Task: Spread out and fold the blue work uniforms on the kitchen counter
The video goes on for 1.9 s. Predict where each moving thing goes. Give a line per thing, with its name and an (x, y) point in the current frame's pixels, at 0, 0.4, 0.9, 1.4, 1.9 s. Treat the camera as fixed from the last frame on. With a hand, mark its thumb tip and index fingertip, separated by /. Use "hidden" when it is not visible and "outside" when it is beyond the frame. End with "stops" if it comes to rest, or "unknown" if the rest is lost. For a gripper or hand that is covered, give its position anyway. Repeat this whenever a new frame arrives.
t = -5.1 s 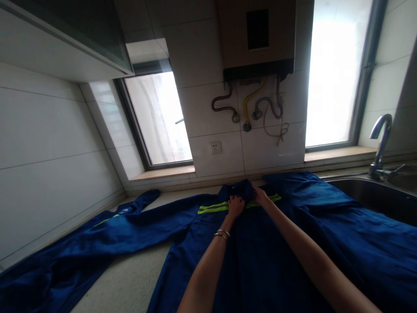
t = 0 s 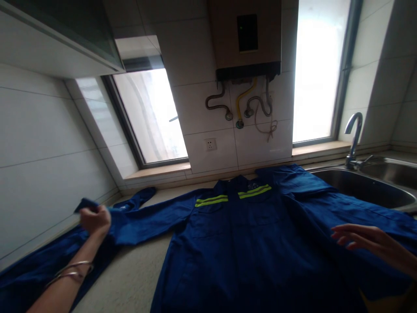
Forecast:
right hand: (347, 236)/(334, 232) (288, 243)/(285, 203) (291, 239)/(284, 236) (290, 241)/(285, 239) (295, 245)/(287, 242)

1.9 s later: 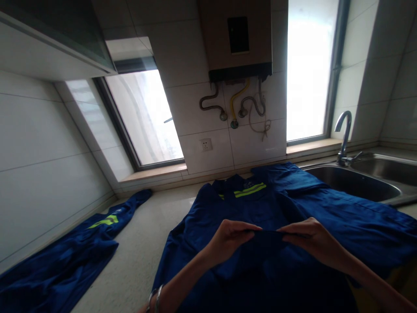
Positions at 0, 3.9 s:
left hand: (257, 236)/(262, 232) (201, 249)/(203, 253)
right hand: (283, 239)/(276, 236) (259, 243)/(246, 243)

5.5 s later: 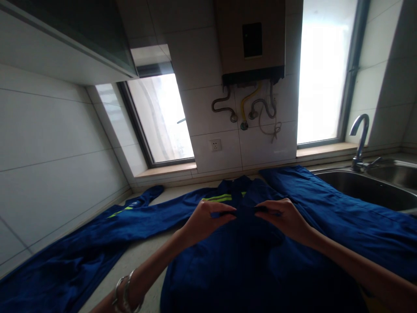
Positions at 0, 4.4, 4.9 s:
left hand: (234, 216)/(236, 211) (183, 197)/(196, 180) unknown

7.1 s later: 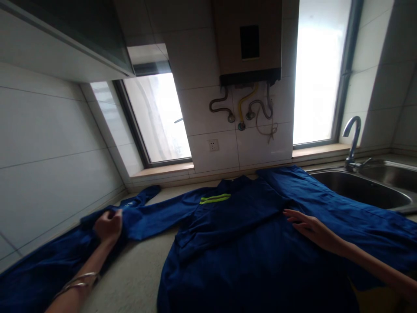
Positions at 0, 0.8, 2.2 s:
blue work jacket with yellow stripes: (242, 247) (245, 253) (247, 255)
left hand: (131, 204)/(130, 208) (226, 213)/(231, 209) (245, 241)/(254, 241)
right hand: (294, 226)/(283, 211) (267, 273)/(254, 228) (276, 240)/(270, 236)

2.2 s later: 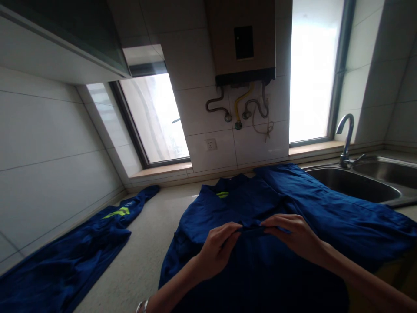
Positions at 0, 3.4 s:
blue work jacket with yellow stripes: (240, 246) (237, 225)
left hand: (238, 234)/(246, 233) (197, 185)/(197, 188)
right hand: (266, 232)/(261, 228) (281, 223)/(270, 219)

